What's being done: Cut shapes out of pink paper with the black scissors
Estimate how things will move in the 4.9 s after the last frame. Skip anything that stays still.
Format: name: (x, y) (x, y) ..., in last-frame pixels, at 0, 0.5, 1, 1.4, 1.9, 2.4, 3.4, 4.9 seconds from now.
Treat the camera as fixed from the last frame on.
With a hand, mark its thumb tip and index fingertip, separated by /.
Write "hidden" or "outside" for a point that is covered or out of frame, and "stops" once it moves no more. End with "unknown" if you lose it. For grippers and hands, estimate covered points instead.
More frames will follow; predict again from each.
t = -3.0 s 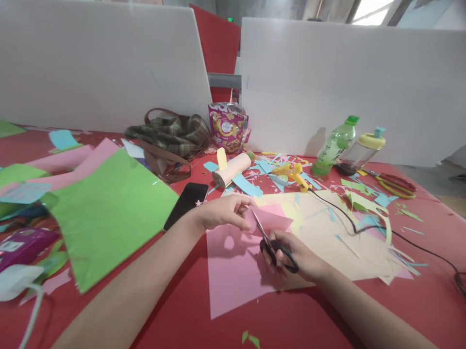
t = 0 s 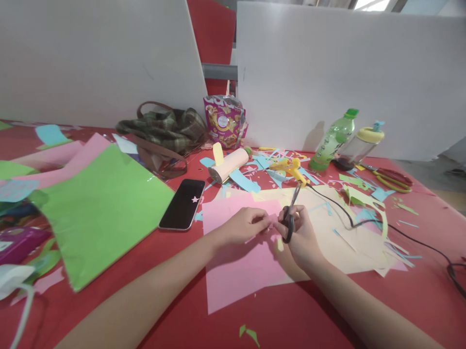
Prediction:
black scissors: (290, 215) (289, 215) (275, 225) (273, 228) (274, 228) (274, 228) (274, 229) (270, 239)
small pink paper piece: (272, 220) (272, 221) (259, 198) (262, 199) (264, 202) (264, 202) (265, 202) (258, 207)
left hand: (273, 220)/(269, 233) (273, 220)/(267, 235) (257, 198)/(254, 212) (258, 201)/(255, 213) (263, 204)/(258, 218) (265, 203)/(259, 217) (264, 202)/(259, 217) (256, 211)/(251, 223)
right hand: (276, 222)/(292, 218) (275, 222)/(291, 217) (277, 230)/(278, 227) (277, 237)/(275, 230) (281, 236)/(276, 229) (281, 234)/(276, 230) (279, 235)/(277, 233) (276, 245)/(275, 241)

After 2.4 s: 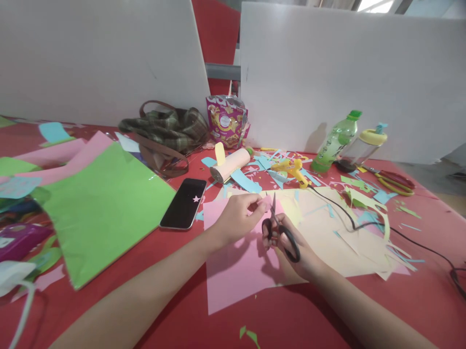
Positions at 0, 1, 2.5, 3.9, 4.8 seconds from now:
black scissors: (276, 229) (276, 230) (271, 240) stops
small pink paper piece: (267, 203) (267, 202) (260, 208) stops
left hand: (267, 203)/(261, 218) (266, 202)/(261, 217) (258, 212)/(253, 223) (257, 215)/(252, 226) (262, 215)/(256, 227)
right hand: (283, 235)/(278, 231) (281, 237)/(279, 234) (278, 246)/(276, 242) stops

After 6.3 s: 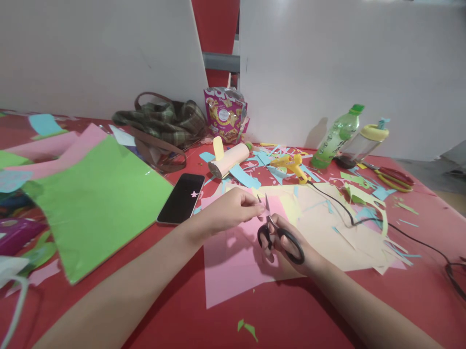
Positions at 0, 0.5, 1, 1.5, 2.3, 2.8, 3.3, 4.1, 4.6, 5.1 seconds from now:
black scissors: (275, 231) (275, 229) (275, 228) (276, 228) (276, 228) (276, 227) (276, 225) (281, 220) (280, 221) (283, 218)
small pink paper piece: (264, 209) (267, 208) (270, 207) (271, 207) (271, 208) (272, 209) (271, 210) (269, 232) (267, 229) (271, 224)
left hand: (265, 210)/(255, 223) (267, 207)/(264, 222) (269, 206)/(261, 222) (274, 207)/(267, 224) (275, 207)/(267, 227) (273, 207)/(264, 225) (272, 208)/(260, 223) (270, 234)/(261, 248) (263, 225)/(259, 236) (273, 222)/(263, 237)
right hand: (284, 238)/(275, 235) (284, 236)/(275, 233) (282, 235)/(277, 232) (280, 234)/(278, 233) (280, 233)/(278, 232) (278, 233)/(277, 231) (277, 229)/(278, 227) (270, 232)/(283, 220) (270, 234)/(284, 221) (272, 226)/(287, 218)

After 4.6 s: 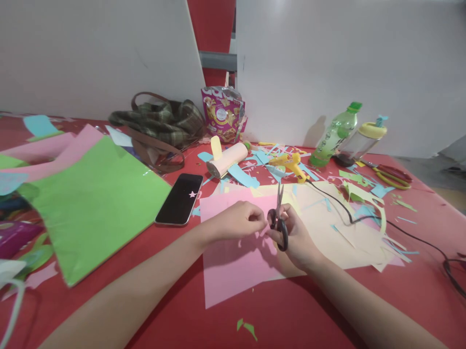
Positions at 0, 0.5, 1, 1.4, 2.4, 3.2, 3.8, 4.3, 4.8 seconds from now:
black scissors: (278, 220) (281, 217) (273, 223) (271, 228) stops
small pink paper piece: (266, 228) (269, 223) (254, 189) (258, 198) (259, 201) stops
left hand: (261, 224)/(257, 235) (271, 221)/(262, 237) (255, 193)/(249, 207) (257, 203)/(249, 214) (258, 203)/(250, 216) (258, 203)/(251, 217) (262, 205)/(250, 217) stops
right hand: (268, 233)/(282, 220) (270, 225)/(285, 217) (273, 235)/(276, 224) (278, 243)/(274, 230) (278, 241)/(274, 231) (276, 238)/(274, 233) (275, 239)/(274, 233) (280, 235)/(272, 233) (278, 235)/(273, 232)

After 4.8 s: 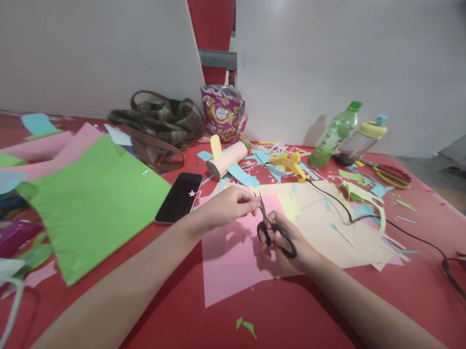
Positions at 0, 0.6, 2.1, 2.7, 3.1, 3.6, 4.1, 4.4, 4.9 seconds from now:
small pink paper piece: (258, 202) (262, 202) (265, 203) stops
left hand: (263, 206)/(252, 218) (265, 203)/(263, 219) (267, 205)/(258, 221) (270, 205)/(264, 225) (271, 206)/(268, 226) (269, 207)/(267, 226) (268, 206)/(267, 225) stops
right hand: (278, 234)/(273, 231) (281, 231)/(274, 228) (282, 231)/(275, 230) (284, 230)/(273, 230) (282, 230)/(271, 229) (280, 233)/(271, 231) (276, 231)/(275, 231) (273, 231)/(274, 231) (272, 227)/(275, 227)

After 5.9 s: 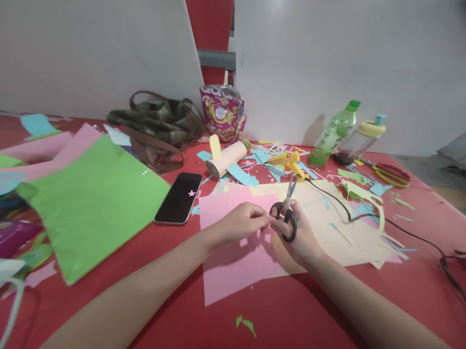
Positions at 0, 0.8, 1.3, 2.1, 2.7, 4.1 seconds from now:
black scissors: (286, 211) (286, 211) (273, 219) (270, 223) (270, 223) (269, 227)
small pink paper piece: (271, 219) (270, 216) (254, 191) (261, 196) stops
left hand: (271, 219)/(263, 233) (270, 216)/(262, 230) (255, 192)/(247, 207) (260, 197)/(253, 213) (260, 197)/(253, 213) (258, 199)/(247, 213)
right hand: (273, 221)/(287, 213) (274, 220)/(287, 213) (278, 224)/(275, 223) (276, 232)/(274, 227) stops

